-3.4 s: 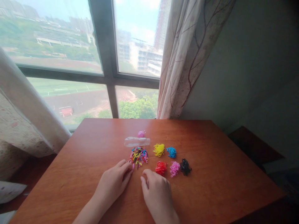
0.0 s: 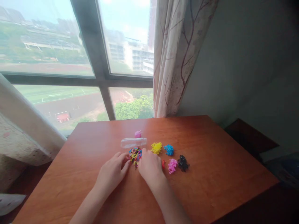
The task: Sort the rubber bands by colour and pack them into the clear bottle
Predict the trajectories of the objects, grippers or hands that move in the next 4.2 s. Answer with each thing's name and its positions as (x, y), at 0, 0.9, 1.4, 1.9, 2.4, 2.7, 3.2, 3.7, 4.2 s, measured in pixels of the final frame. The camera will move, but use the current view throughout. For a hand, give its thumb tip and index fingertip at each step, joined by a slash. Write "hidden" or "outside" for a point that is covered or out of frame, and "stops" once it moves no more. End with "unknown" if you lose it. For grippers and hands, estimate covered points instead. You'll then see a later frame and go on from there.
blue rubber band: hidden (139, 168) (139, 168) (141, 167) (159, 168) (176, 169) (173, 152) hidden hidden
left hand: (129, 161)/(131, 159) (128, 177)/(131, 177) stops
right hand: (145, 158)/(144, 155) (145, 175)/(142, 176) (144, 170)/(143, 171) (146, 169)/(144, 171) (163, 169)/(160, 170) (178, 169)/(177, 173) (177, 155)/(175, 156) (173, 152)/(171, 153) (148, 178)/(146, 180)

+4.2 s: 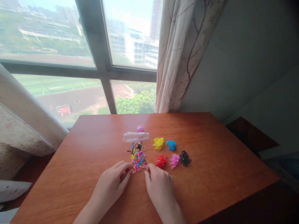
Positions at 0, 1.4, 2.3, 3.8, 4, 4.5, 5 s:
light pink rubber band: (133, 170) (134, 170) (143, 172) (166, 169) (178, 164) hidden hidden
left hand: (130, 171)/(134, 171) (131, 173)/(131, 172) (137, 172)/(141, 175) (146, 162)/(148, 163) (136, 169)/(139, 170) (128, 174)/(130, 173) (130, 171)/(131, 173)
right hand: (150, 172)/(148, 173) (162, 172)/(159, 175) (150, 181)/(148, 175) (170, 172)/(168, 176) (180, 164)/(179, 168) (175, 166)/(172, 168) (151, 174)/(147, 174)

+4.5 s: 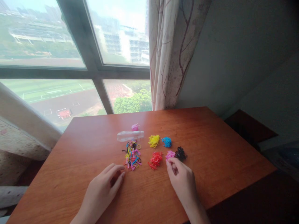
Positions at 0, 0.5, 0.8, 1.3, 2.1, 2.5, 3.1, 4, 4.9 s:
pink rubber band: hidden hidden (140, 165) (140, 169) (138, 173) (147, 166) (172, 160) hidden hidden
left hand: (123, 174)/(125, 172) (125, 170)/(127, 172) (124, 173)/(127, 175) (124, 175)/(127, 176) (125, 174)/(129, 174) (125, 174)/(129, 174) (130, 173)/(133, 174) (135, 163)/(138, 164) (126, 172)/(129, 173)
right hand: (170, 163)/(168, 166) (146, 172)/(143, 173) (144, 168)/(142, 168) (146, 172)/(142, 174) (146, 175)/(142, 179) (153, 169)/(150, 173) (175, 163)/(172, 163) (162, 174)/(157, 175) (148, 171)/(144, 174)

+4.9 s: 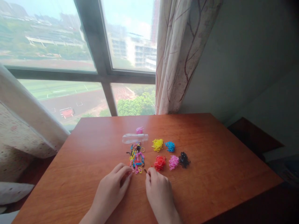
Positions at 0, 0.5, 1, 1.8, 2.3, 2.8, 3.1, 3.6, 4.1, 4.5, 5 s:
black rubber band: (145, 170) (187, 161) hidden hidden hidden hidden hidden hidden hidden hidden hidden
yellow rubber band: (140, 170) (140, 170) (140, 170) (155, 144) hidden hidden hidden hidden hidden hidden hidden
pink rubber band: hidden hidden hidden hidden (139, 170) (139, 170) (139, 172) (162, 167) (177, 160) hidden hidden
left hand: (130, 174)/(133, 175) (134, 177)/(138, 178) (138, 174)/(139, 175) (156, 144)/(157, 147) (138, 155)/(139, 157) (130, 173)/(133, 174) (129, 174)/(133, 175) (129, 175)/(132, 176) (130, 175)/(133, 176) (132, 173)/(133, 174) (131, 172)/(130, 175)
right hand: (152, 174)/(148, 177) (189, 162)/(188, 162) (181, 164)/(179, 159) (156, 188)/(148, 185) (154, 183)/(148, 180) (145, 173)/(140, 170) (146, 172)/(143, 174) (166, 171)/(164, 175) (179, 162)/(177, 162) (156, 176)/(151, 179) (151, 181)/(147, 185)

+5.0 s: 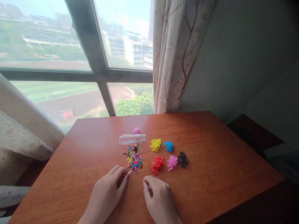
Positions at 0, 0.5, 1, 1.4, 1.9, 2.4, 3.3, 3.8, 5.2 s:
light pink rubber band: (129, 172) (149, 169) (174, 158) hidden hidden hidden hidden hidden hidden
pink rubber band: (136, 170) hidden hidden hidden (137, 171) (137, 179) (162, 173) (174, 163) hidden
left hand: (127, 174)/(127, 178) (143, 170)/(145, 174) (169, 162)/(171, 165) (147, 161)/(150, 162) (127, 171)/(130, 171) (128, 179)/(139, 174) (130, 175)/(136, 177) (131, 176)/(135, 178) (134, 161)/(137, 160)
right hand: (148, 183)/(144, 188) (158, 188)/(153, 190) (158, 188)/(153, 192) (158, 188)/(152, 191) (141, 174)/(138, 173) (142, 183)/(138, 186) (163, 176)/(161, 180) (176, 166)/(173, 165) (158, 181)/(154, 184)

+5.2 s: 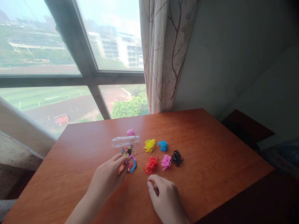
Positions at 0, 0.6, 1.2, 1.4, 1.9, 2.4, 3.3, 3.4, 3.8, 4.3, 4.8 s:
blue rubber band: hidden (133, 169) (130, 171) (130, 172) (138, 167) (134, 171) (165, 148) (165, 147) hidden hidden hidden
blue rubber band: hidden (126, 170) (128, 174) (128, 176) (125, 172) (126, 172) (129, 172) (130, 172) (139, 169) (163, 143) hidden
left hand: (126, 164)/(131, 162) (118, 173)/(122, 172) (126, 176)/(129, 177) (126, 178)/(131, 177) (126, 176)/(126, 180) (129, 179)/(132, 170) (127, 175)/(128, 177) (127, 175)/(128, 177) (135, 171)/(136, 174) (162, 143)/(164, 143) (130, 156)/(132, 155)
right hand: (152, 183)/(148, 185) (135, 175)/(135, 174) (132, 176)/(131, 182) (132, 177)/(130, 182) (142, 173)/(139, 177) (139, 175)/(136, 179) (169, 148)/(167, 150) (169, 147)/(167, 148) (170, 149)/(168, 149) (161, 176)/(156, 177) (152, 176)/(147, 177)

